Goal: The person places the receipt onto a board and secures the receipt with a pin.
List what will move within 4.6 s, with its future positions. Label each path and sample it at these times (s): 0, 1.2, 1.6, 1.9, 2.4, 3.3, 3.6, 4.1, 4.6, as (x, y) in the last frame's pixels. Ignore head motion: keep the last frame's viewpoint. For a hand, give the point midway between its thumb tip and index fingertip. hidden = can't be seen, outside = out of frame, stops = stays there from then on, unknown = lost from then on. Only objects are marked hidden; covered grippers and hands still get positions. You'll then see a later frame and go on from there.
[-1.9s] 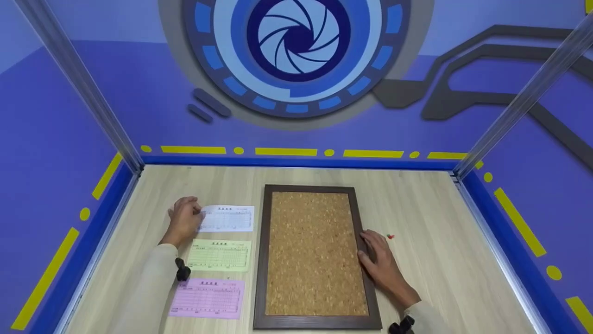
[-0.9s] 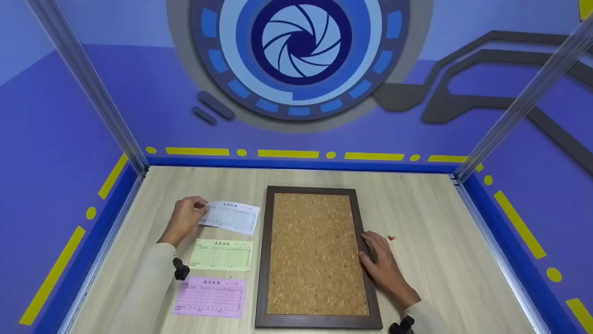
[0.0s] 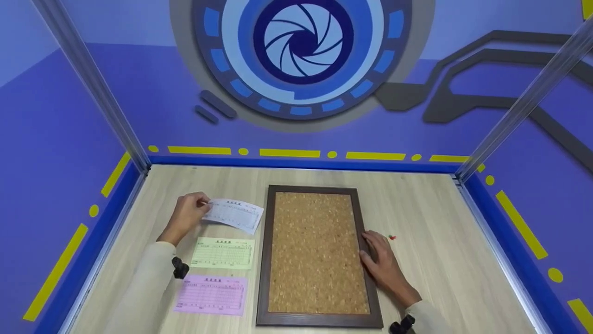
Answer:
white paper receipt: (233, 214) (236, 209) (234, 202) (238, 204) (239, 200) (247, 205) (250, 208) (256, 210) (259, 212)
left hand: (215, 208) (218, 205) (220, 203) (221, 202) (222, 199) (230, 202) (233, 205) (239, 205) (242, 208)

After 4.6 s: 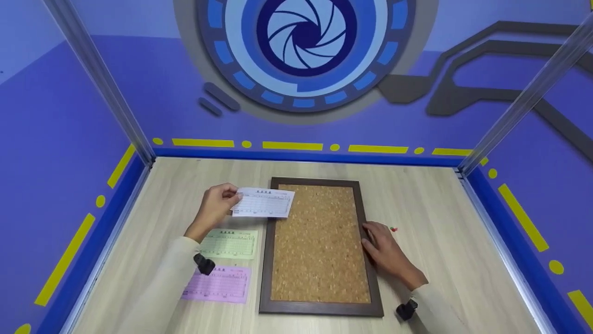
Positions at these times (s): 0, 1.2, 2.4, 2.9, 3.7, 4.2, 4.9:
white paper receipt: (262, 203) (274, 207) (292, 210) (298, 210) (304, 211) (310, 214) (314, 214)
left hand: (245, 199) (256, 203) (271, 205) (275, 204) (279, 205) (284, 208) (288, 209)
right hand: (365, 235) (344, 223) (328, 220) (330, 218) (337, 223) (343, 225) (345, 224)

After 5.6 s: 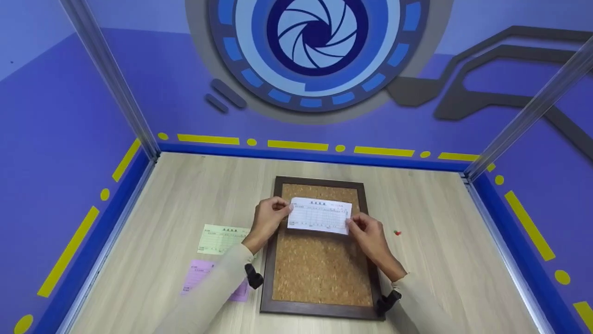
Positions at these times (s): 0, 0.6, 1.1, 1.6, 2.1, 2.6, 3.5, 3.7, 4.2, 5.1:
right hand: (351, 226) (353, 228) (351, 227) (351, 225) (352, 224) (352, 224) (352, 224) (352, 223) (355, 221) (372, 226)

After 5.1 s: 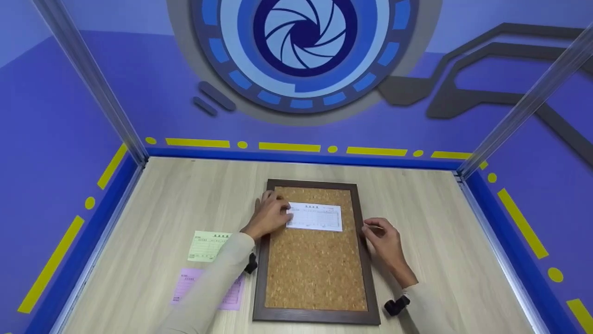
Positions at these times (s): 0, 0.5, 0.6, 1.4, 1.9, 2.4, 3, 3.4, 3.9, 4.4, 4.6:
right hand: (366, 228) (367, 232) (367, 232) (366, 233) (364, 233) (363, 234) (364, 234) (372, 232) (388, 233) (393, 237) (394, 239)

